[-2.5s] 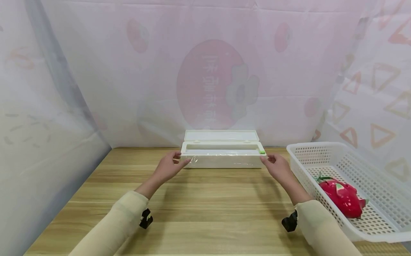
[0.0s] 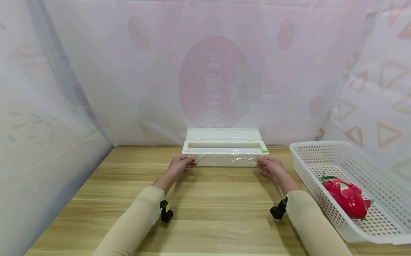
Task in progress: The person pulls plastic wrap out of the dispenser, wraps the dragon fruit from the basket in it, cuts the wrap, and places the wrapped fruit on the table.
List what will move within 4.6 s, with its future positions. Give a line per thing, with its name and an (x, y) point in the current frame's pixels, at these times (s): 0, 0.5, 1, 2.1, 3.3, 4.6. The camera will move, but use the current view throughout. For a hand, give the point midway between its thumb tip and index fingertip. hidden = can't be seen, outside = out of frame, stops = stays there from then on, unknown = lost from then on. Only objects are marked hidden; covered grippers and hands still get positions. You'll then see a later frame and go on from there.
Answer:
left hand: (190, 158) (188, 158) (188, 157) (186, 155) (183, 152) (180, 151)
right hand: (251, 158) (252, 159) (254, 157) (257, 156) (260, 152) (266, 147)

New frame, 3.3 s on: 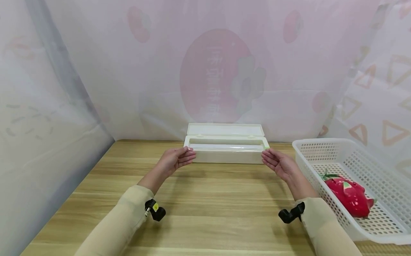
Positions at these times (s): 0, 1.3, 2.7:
right hand: (262, 149) (269, 145) (279, 146)

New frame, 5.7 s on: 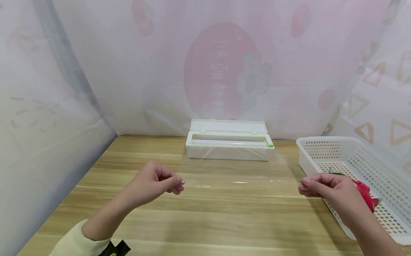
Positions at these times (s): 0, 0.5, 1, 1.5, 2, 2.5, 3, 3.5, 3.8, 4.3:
clear plastic wrap sheet: (235, 165) (234, 173) (233, 178) (232, 182) (231, 184) stops
left hand: (177, 185) (175, 202) (176, 209) (175, 213) (178, 215) (179, 213) (187, 200) stops
right hand: (296, 183) (291, 196) (285, 208) (276, 214) (273, 219) (272, 218) (267, 207) (263, 208) (263, 209) (266, 210)

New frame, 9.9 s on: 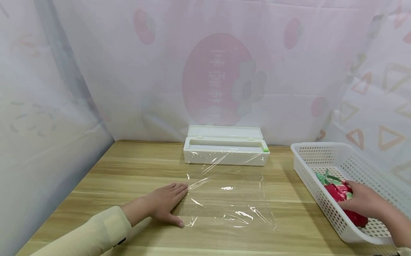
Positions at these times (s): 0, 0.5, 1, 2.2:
red dragon fruit with green leaves: (344, 199) (343, 194) (342, 179) hidden
right hand: (333, 192) (333, 189) (333, 182) unknown

